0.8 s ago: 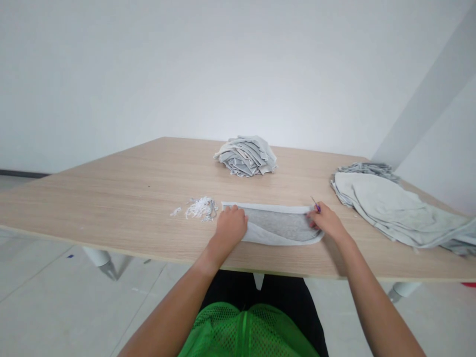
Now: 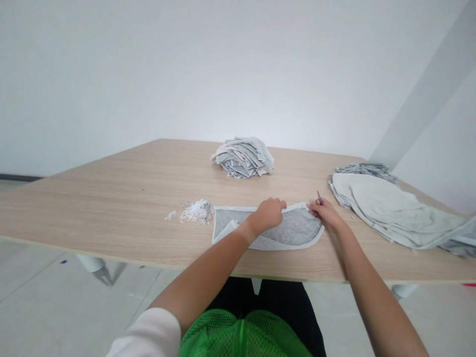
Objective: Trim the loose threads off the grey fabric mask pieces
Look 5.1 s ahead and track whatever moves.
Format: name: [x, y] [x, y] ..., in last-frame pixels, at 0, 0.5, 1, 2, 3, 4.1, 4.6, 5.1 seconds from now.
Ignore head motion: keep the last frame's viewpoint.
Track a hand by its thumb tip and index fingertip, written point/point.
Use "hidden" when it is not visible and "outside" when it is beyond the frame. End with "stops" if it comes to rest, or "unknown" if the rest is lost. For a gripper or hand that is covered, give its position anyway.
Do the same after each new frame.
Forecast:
grey fabric piece with white edging: [274, 232] [276, 231] [258, 224] stops
small purple thread snips: [321, 199] [320, 199] [318, 199] [315, 199] [317, 198] [319, 197] [316, 199] [310, 204]
left hand: [279, 215]/[286, 210] [297, 205]/[297, 205] [305, 205]/[303, 202] [300, 208]/[299, 200] [302, 204]/[300, 199] [299, 201]/[300, 202] [298, 201]/[299, 201] [296, 197]/[298, 200]
right hand: [308, 206]/[318, 206] [307, 207]/[315, 204] [305, 206]/[315, 205] [306, 205]/[313, 207] [305, 204]/[315, 205] [304, 202]/[315, 204] [304, 203]/[313, 204] [309, 198]/[304, 205]

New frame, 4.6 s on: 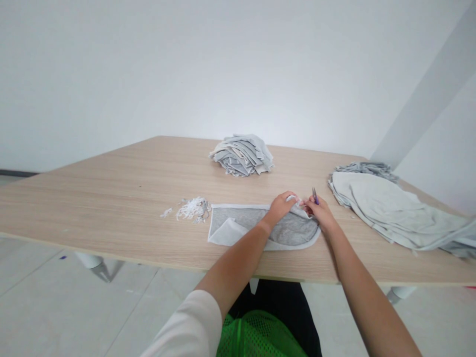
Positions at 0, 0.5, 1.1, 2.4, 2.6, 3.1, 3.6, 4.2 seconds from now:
small purple thread snips: [315, 197] [309, 203] [301, 200] hidden hidden hidden hidden hidden
right hand: [303, 201]/[312, 203] [307, 196]/[303, 204] [303, 200]/[302, 208] stops

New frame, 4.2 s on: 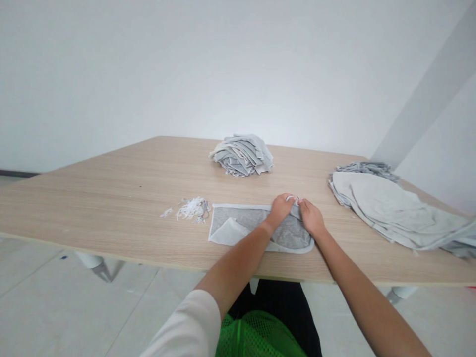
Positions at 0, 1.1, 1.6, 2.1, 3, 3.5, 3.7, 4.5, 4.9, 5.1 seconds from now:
grey fabric piece with white edging: [254, 222] [267, 232] [267, 230] [274, 230] [270, 242] [262, 251] [261, 251] [256, 242] stops
small purple thread snips: hidden [333, 201] hidden hidden [310, 195] [298, 193] [292, 191] [288, 188] [292, 189] [284, 188]
left hand: [294, 198]/[297, 200] [271, 214]/[271, 211] [250, 221]/[252, 224] [242, 225]/[241, 225] [266, 232]/[260, 226] [268, 236]/[269, 228] [268, 229]/[266, 221] [250, 200]/[247, 199] [250, 198]/[249, 198] [261, 200]/[260, 195]
right hand: [301, 202]/[298, 209] [324, 203]/[325, 202] unknown

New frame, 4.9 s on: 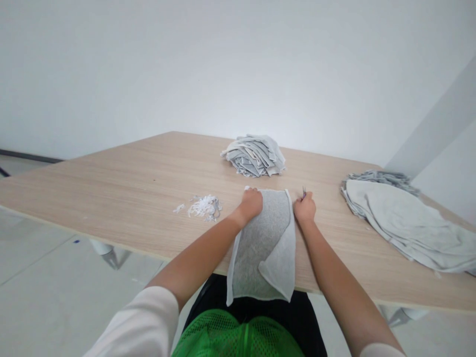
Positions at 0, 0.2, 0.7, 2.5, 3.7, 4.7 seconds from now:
left hand: [261, 199]/[260, 199] [272, 202]/[271, 198] [279, 200]/[282, 197] [282, 198]/[281, 200] stops
right hand: [301, 200]/[303, 197] [289, 200]/[296, 196] [290, 202]/[295, 197] [285, 198]/[294, 197] unknown

